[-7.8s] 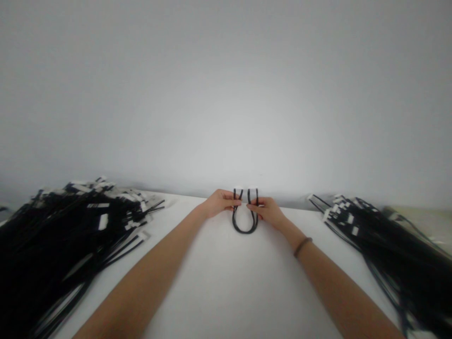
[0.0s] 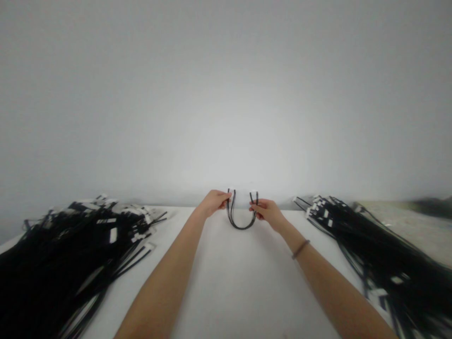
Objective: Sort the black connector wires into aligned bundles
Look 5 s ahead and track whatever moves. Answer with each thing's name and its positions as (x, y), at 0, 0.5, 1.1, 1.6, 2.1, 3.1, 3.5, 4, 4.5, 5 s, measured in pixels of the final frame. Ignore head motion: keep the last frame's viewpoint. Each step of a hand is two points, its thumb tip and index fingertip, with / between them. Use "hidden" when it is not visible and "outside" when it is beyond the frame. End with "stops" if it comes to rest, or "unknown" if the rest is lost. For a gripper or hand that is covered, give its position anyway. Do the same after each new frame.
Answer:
black wire harness with white connectors: (242, 228) (240, 227) (242, 228) (242, 228) (241, 228) (241, 229) (241, 230) (241, 230) (257, 251) (252, 261)
left hand: (235, 193)/(232, 201) (234, 206)/(234, 200) (235, 207)/(234, 200) (235, 206)/(234, 200) (235, 207)/(235, 200) (234, 208)/(235, 202) (234, 208)/(236, 202) (233, 208)/(235, 202) (240, 216)/(245, 218) (246, 211)/(247, 214)

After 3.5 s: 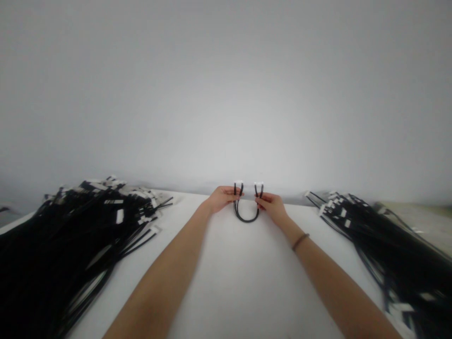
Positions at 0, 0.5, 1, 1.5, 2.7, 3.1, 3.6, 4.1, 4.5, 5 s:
black wire harness with white connectors: (246, 221) (247, 221) (262, 245) (257, 255) (261, 261) (260, 260) stops
left hand: (240, 199)/(243, 193) (240, 199)/(242, 193) (247, 207)/(252, 211) (253, 203)/(255, 206) (254, 209)/(257, 210) (252, 207)/(256, 207) (248, 201)/(253, 204) (249, 200)/(252, 204) (249, 200)/(250, 205) (248, 197)/(251, 201)
right hand: (256, 199)/(255, 196) (256, 200)/(255, 197) (255, 203)/(255, 200) (258, 197)/(255, 202) (258, 205)/(258, 208) (257, 207)/(256, 205) stops

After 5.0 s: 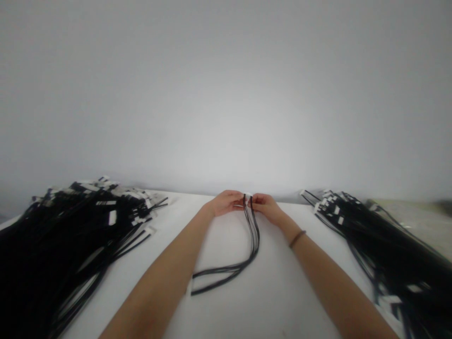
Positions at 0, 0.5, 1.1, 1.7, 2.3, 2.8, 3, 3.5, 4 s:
black wire harness with white connectors: (252, 258) (252, 259) (253, 260) (253, 258) (253, 257) (253, 256) (253, 255) (252, 253) (257, 244)
left hand: (244, 196)/(247, 200) (245, 197)/(246, 201) (245, 199)/(243, 203) (245, 199)/(247, 202) (245, 207)/(245, 204) (245, 206)/(246, 203) (246, 206)/(245, 203) (247, 203)/(247, 196) (247, 209)/(255, 202)
right hand: (250, 206)/(253, 205) (249, 208)/(252, 207) (249, 208)/(252, 207) (250, 205)/(251, 205) (249, 204)/(251, 207) (249, 205)/(249, 207) (250, 209)/(249, 205) (246, 212)/(247, 197) (251, 201)/(250, 190)

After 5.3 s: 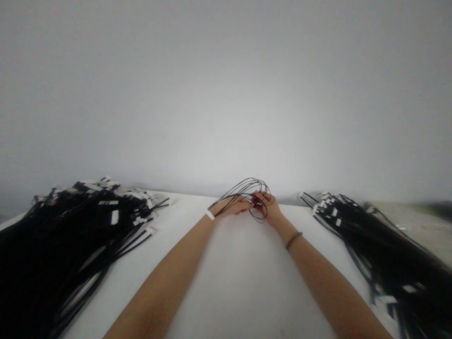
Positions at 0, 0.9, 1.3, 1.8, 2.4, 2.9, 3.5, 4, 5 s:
black wire harness with white connectors: (254, 184) (262, 195) (251, 192) (253, 192) (251, 188) (243, 187) (238, 189) (235, 190) (234, 190)
right hand: (257, 193)/(253, 195) (289, 186)/(289, 187) (280, 188)/(282, 185) (287, 187)/(289, 187) (287, 186)/(289, 184) (279, 185)/(279, 181) (275, 186)/(275, 181) (271, 188)/(272, 180) (272, 188)/(269, 184)

